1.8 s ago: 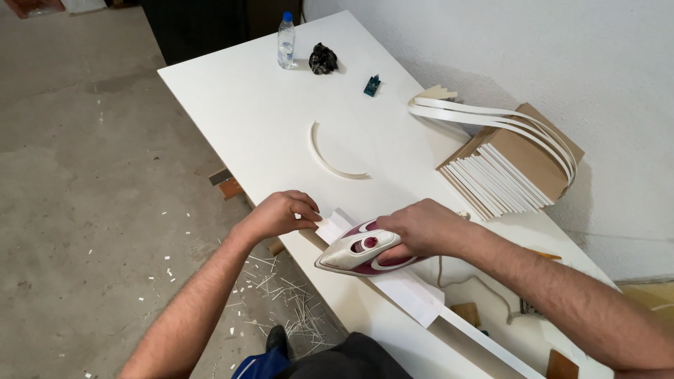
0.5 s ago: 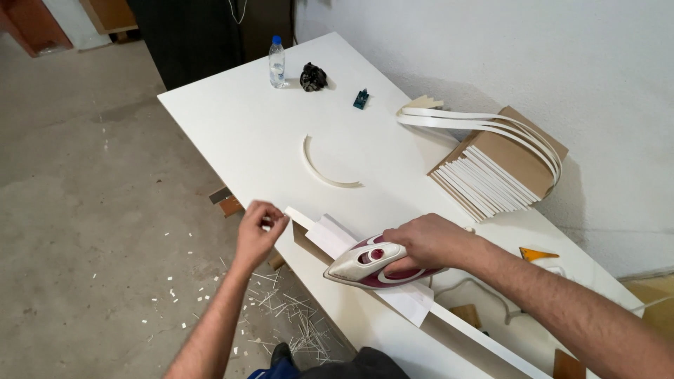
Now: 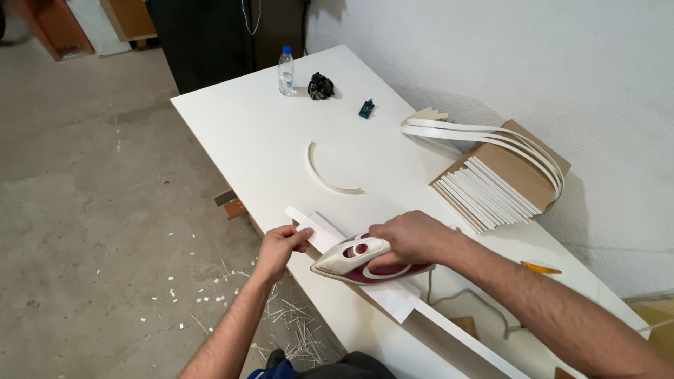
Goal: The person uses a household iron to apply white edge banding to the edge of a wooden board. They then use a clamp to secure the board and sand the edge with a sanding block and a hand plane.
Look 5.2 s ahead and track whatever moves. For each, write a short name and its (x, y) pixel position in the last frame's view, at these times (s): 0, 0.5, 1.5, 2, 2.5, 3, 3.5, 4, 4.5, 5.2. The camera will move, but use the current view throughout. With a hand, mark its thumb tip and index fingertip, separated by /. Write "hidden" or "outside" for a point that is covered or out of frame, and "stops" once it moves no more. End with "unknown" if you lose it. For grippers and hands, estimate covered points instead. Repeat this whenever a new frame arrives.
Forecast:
white and purple iron: (364, 259) (347, 246) (333, 240) (312, 225) (298, 207) (296, 203) (298, 209) (303, 220) (292, 208) (330, 238)
folded white paper sheet: (360, 265) (340, 255) (333, 250) stops
left hand: (311, 231)/(307, 240) (297, 212)/(292, 214) (293, 209)/(292, 209) (274, 196)/(289, 203) (300, 233)/(303, 221) (296, 236)/(300, 224) (298, 231)/(302, 220) stops
right hand: (372, 265)/(373, 242) (353, 251)/(355, 229) (339, 246)/(345, 226) (315, 230)/(324, 211) (299, 212)/(309, 192) (296, 208)/(307, 188) (299, 214)/(307, 194) (304, 225)/(313, 205) (290, 215)/(301, 193) (336, 246)/(343, 224)

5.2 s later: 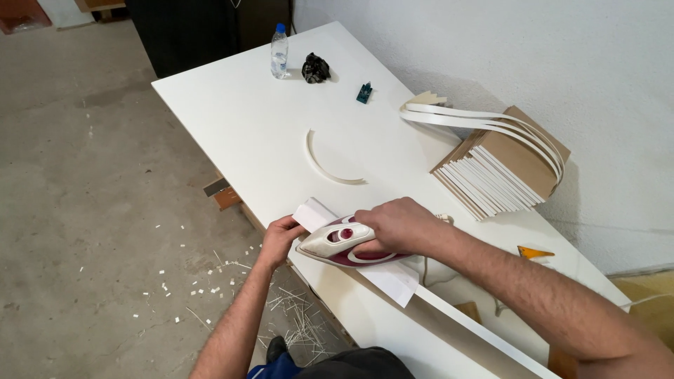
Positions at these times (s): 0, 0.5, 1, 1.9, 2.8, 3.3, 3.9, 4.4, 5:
white and purple iron: (350, 242) (313, 214) (360, 259) (309, 215) (373, 264) (411, 280) (501, 291) (504, 310) (463, 310)
folded white paper sheet: (356, 252) (356, 252) (356, 252) (356, 252) (356, 252) (372, 261) (371, 264) (425, 298) (451, 304)
left hand: (311, 228)/(310, 219) (307, 234)/(308, 225) (309, 229)/(306, 216) (303, 232)/(303, 224) (271, 214)/(272, 203) (325, 238)/(331, 233) (328, 259)/(357, 238) (395, 300)/(399, 292) (399, 297)/(403, 291)
right hand: (357, 251)/(362, 226) (312, 221)/(318, 195) (370, 274)/(372, 244) (307, 222)/(315, 195) (381, 274)/(381, 246) (422, 291)/(415, 257) (511, 309)/(507, 274) (517, 330)/(509, 294) (477, 323)/(470, 295)

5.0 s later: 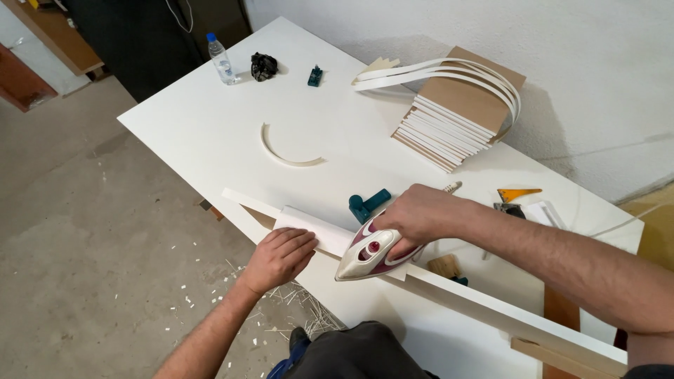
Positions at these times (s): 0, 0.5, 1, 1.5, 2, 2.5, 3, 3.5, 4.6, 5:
white and purple iron: (377, 251) (327, 238) (327, 245) (423, 273) (438, 286) (395, 275) (453, 298) (541, 337) outside outside
folded white paper sheet: (337, 241) (337, 242) (345, 248) (377, 248) (427, 287) (425, 284) (464, 299) (535, 326) outside outside
left hand: (314, 250)/(318, 243) (277, 227)/(281, 237) (302, 238)/(299, 247) (327, 245)/(324, 252) (365, 269)/(361, 275) (356, 254)/(353, 270) (366, 260)/(366, 279) (439, 300)/(433, 310) (559, 353)/(552, 367) outside
right hand: (389, 260)/(385, 235) (346, 247)/(339, 223) (348, 262)/(344, 233) (436, 283)/(427, 252) (445, 291)/(429, 261) (407, 284)/(394, 254) (456, 307)/(448, 276) (536, 341)/(518, 304) outside/(658, 363) outside

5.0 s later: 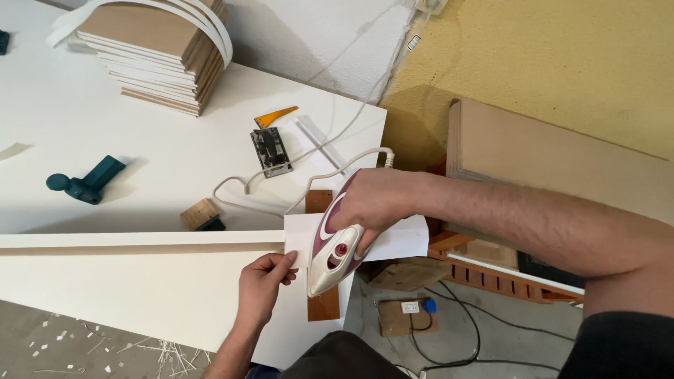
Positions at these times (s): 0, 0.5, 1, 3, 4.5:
white and purple iron: (340, 243) (390, 236) (506, 173) (506, 208) (506, 208)
folded white paper sheet: (356, 238) (406, 236) (309, 185) (188, 158) (188, 158)
small wooden block: (199, 215) (199, 215) hidden (190, 143) (255, 232)
left hand: (293, 255)/(293, 271) (339, 253)/(338, 272) (269, 148)/(267, 154) (200, 173)/(216, 137) (114, 248)/(111, 211)
right hand: (358, 259)/(347, 227) (410, 254)/(403, 221) (507, 191)/(513, 193) (253, 296)/(249, 300) (264, 258)/(275, 220)

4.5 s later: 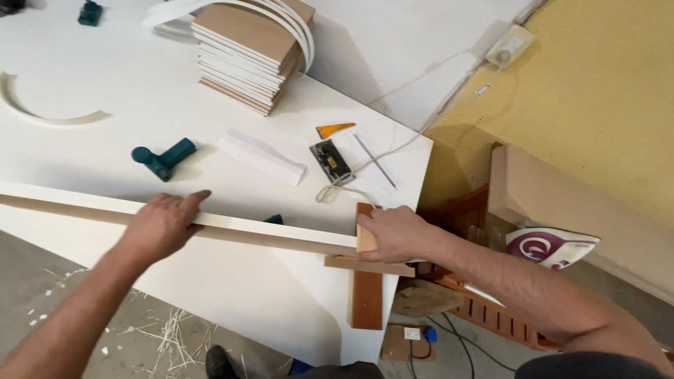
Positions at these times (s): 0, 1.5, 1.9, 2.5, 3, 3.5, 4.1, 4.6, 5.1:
small wooden block: (366, 234) (496, 263) (433, 252) (221, 217) (89, 203) (280, 237) (239, 217) (46, 183) outside
left hand: (200, 227)/(204, 192) (171, 224)/(179, 187) (153, 222)/(163, 185) (63, 201)/(73, 157) (66, 204)/(73, 165) (53, 209)/(63, 169) outside (14, 199)/outside (11, 200)/outside
right hand: (357, 259)/(362, 226) (481, 281)/(492, 250) (426, 272)/(422, 232) (200, 238)/(222, 200) (59, 221)/(86, 180) (267, 253)/(283, 217) (219, 238)/(239, 205) outside/(59, 167) outside

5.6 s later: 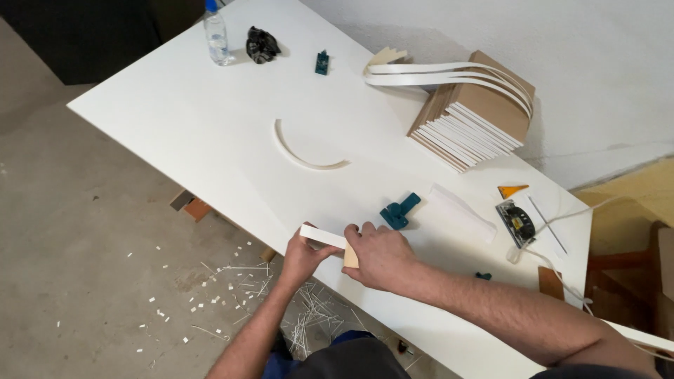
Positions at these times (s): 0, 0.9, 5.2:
small wooden block: (352, 255) (533, 305) (562, 270)
teal edge banding cutter with handle: (399, 212) (399, 212) (412, 198)
left hand: (340, 250)/(322, 236) (321, 249)/(307, 237) (388, 198)/(390, 186)
right hand: (348, 267)/(355, 231) (531, 321)/(532, 289) unknown

